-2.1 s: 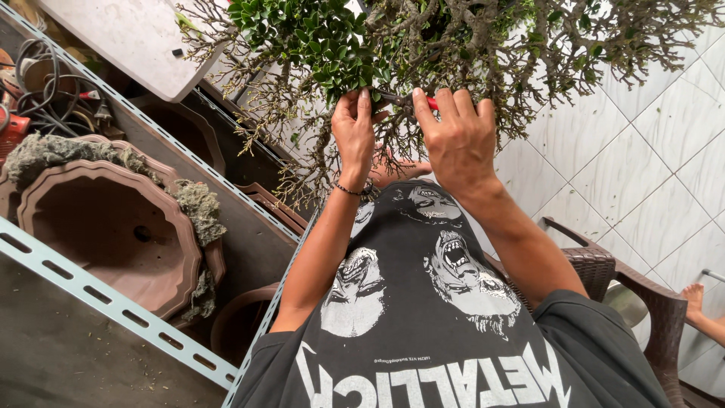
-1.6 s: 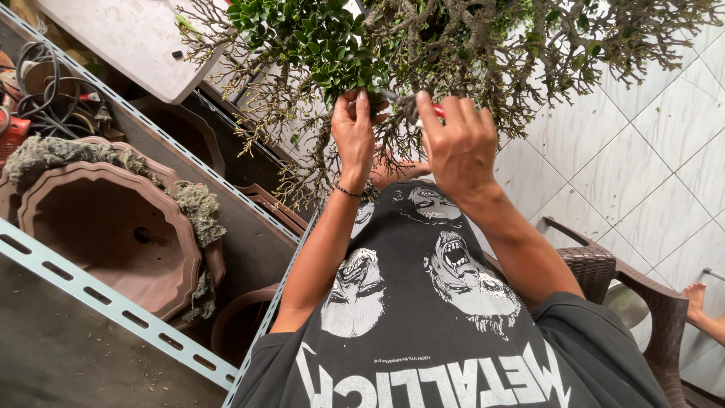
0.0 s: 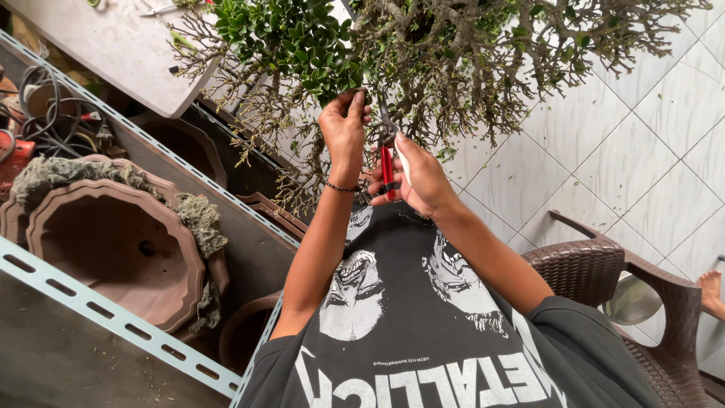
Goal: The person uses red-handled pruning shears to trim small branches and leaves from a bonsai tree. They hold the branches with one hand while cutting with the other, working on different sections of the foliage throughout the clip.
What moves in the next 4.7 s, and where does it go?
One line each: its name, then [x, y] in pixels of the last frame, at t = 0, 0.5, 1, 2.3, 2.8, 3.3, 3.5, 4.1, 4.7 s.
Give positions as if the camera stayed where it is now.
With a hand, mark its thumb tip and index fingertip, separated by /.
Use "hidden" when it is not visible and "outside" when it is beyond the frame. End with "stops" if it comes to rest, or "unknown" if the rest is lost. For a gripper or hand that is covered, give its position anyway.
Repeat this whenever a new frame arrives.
red-and-white-handled pruning shears: [389, 147] [389, 141] [391, 149] [406, 143] [405, 139] [402, 144] [403, 144] [405, 142] [396, 143]
right hand: [396, 136]/[382, 146] [395, 130]/[382, 140] [399, 139]/[386, 149] [400, 149]/[409, 134] [399, 151]/[412, 128] [397, 158]/[413, 130] [400, 156]/[416, 129] [402, 153]/[414, 133] [399, 154]/[402, 145]

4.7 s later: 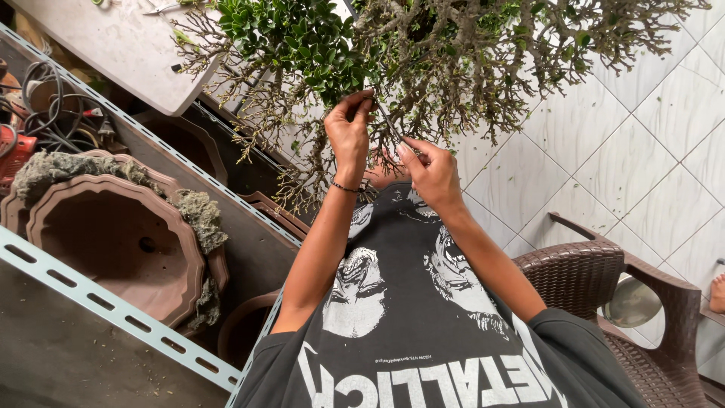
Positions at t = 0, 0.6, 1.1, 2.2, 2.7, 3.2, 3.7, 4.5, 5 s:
red-and-white-handled pruning shears: [398, 138] [397, 140] [398, 138] [395, 137] [413, 145] [397, 122] [394, 128] [391, 131] [388, 124]
left hand: [367, 100]/[370, 90] [370, 100]/[368, 94] [371, 98]/[367, 94] [369, 100]/[366, 93] [349, 112]/[354, 106] [230, 125]/[222, 114] [257, 78]/[250, 58] [383, 86]/[373, 60] [364, 69]/[360, 65]
right hand: [400, 149]/[403, 141] [401, 145]/[400, 146] [399, 143]/[400, 139] [393, 143]/[396, 138] [406, 149]/[417, 131] [395, 131]/[396, 120] [402, 118]/[391, 120] [403, 123]/[382, 142] [398, 116]/[384, 130]

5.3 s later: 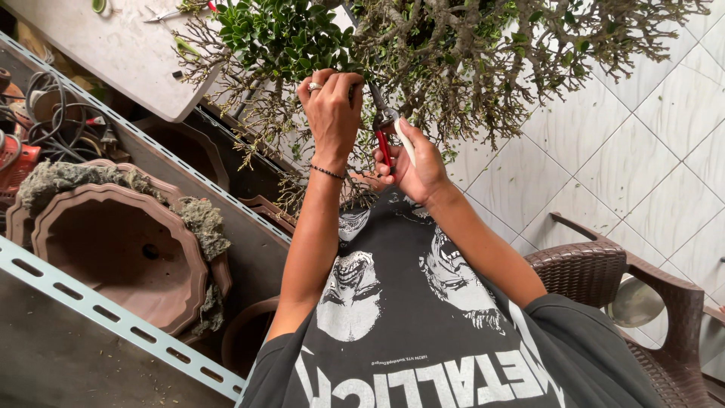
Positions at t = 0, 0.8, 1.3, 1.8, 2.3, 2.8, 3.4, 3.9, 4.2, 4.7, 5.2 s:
left hand: [362, 82]/[359, 79] [359, 85]/[358, 77] [351, 87]/[350, 73] [355, 78]/[356, 73] [347, 78]/[349, 80] [352, 76]/[349, 81] [353, 79]/[348, 79] [355, 78]/[347, 80] [350, 81]/[349, 78] [361, 81]/[361, 68] [365, 72]/[359, 72]
right hand: [398, 121]/[387, 137] [396, 126]/[393, 142] [391, 129]/[386, 137] [402, 130]/[398, 147] [405, 124]/[398, 138] [403, 121]/[392, 138] [401, 128]/[395, 141] [400, 121]/[389, 134] [398, 126]/[396, 137] [402, 134]/[391, 150] [403, 134]/[386, 154]

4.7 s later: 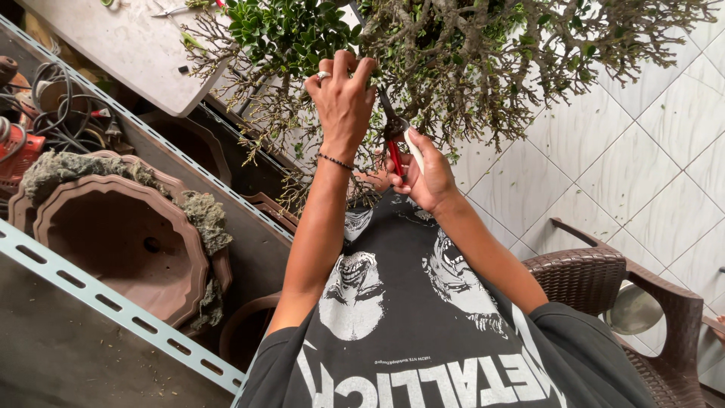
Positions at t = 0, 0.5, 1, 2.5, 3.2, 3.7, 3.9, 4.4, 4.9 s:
red-and-white-handled pruning shears: [397, 137] [397, 135] [398, 136] [428, 144] [428, 131] [443, 152] [444, 151] [453, 149] [451, 147]
left hand: [368, 78]/[369, 65] [372, 70]/[367, 70] [376, 72]/[373, 71] [401, 84]/[400, 75] [417, 79]/[416, 84] [394, 93]/[391, 92] [376, 97]/[373, 96] [352, 109]/[348, 111] [388, 122]/[393, 105]
right hand: [408, 132]/[396, 148] [409, 132]/[392, 152] [410, 133]/[390, 151] [445, 150]/[415, 160] [443, 132]/[414, 135] [457, 157]/[426, 156] [459, 154]/[430, 153] [469, 152]/[437, 150] [468, 145]/[437, 148]

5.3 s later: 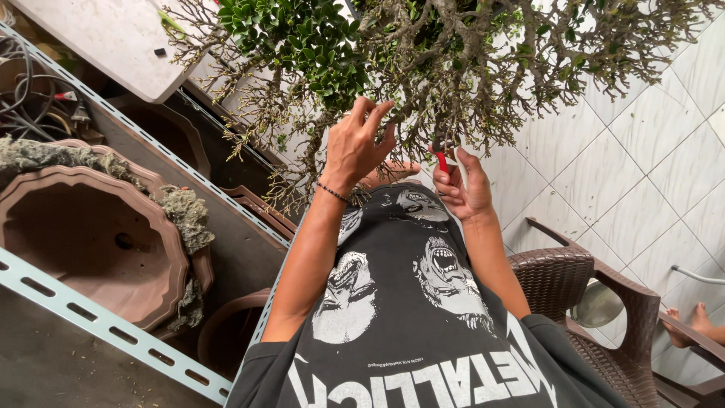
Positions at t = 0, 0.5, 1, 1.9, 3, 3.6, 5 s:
red-and-white-handled pruning shears: [442, 150] [447, 151] [441, 148] [437, 183] [393, 116] [389, 111] [385, 114]
left hand: [386, 125]/[392, 104] [391, 117]/[391, 111] [388, 118]/[390, 116] [341, 107]/[347, 115] [355, 70]/[362, 64] [353, 79]/[361, 55] [356, 91]/[365, 70]
right hand: [462, 149]/[434, 149] [467, 151]/[439, 154] [463, 148]/[437, 149] [454, 184]/[429, 186] [409, 115]/[382, 125] [401, 109]/[375, 118] [396, 108]/[382, 126]

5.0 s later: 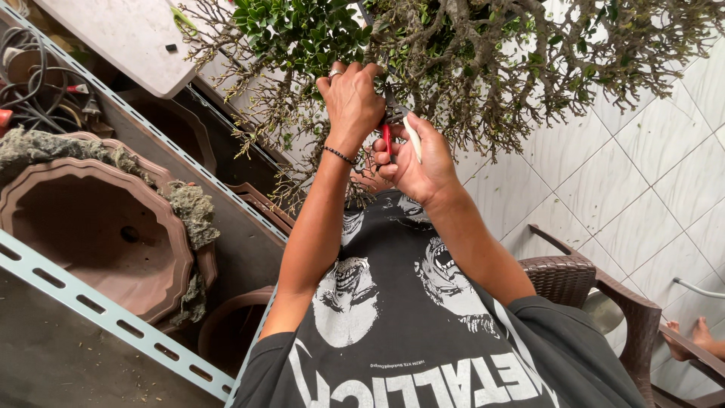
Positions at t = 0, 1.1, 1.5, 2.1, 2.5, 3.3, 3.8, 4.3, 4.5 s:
red-and-white-handled pruning shears: [395, 120] [407, 130] [408, 129] [410, 129] [408, 126] [411, 133] [410, 144] [405, 131] [404, 130]
left hand: [367, 95]/[377, 75] [369, 96]/[374, 93] [365, 97]/[371, 95] [358, 97]/[372, 90] [354, 96]/[371, 76] [367, 87]/[373, 84] [372, 90]/[374, 91] [368, 88]/[368, 98] [366, 88]/[368, 96]
right hand: [407, 115]/[392, 132] [411, 123]/[405, 139] [412, 123]/[408, 137] [413, 122]/[411, 134] [413, 118]/[410, 132] [426, 130]/[404, 145] [424, 143]/[402, 159] [420, 129]/[387, 137] [419, 127]/[384, 134]

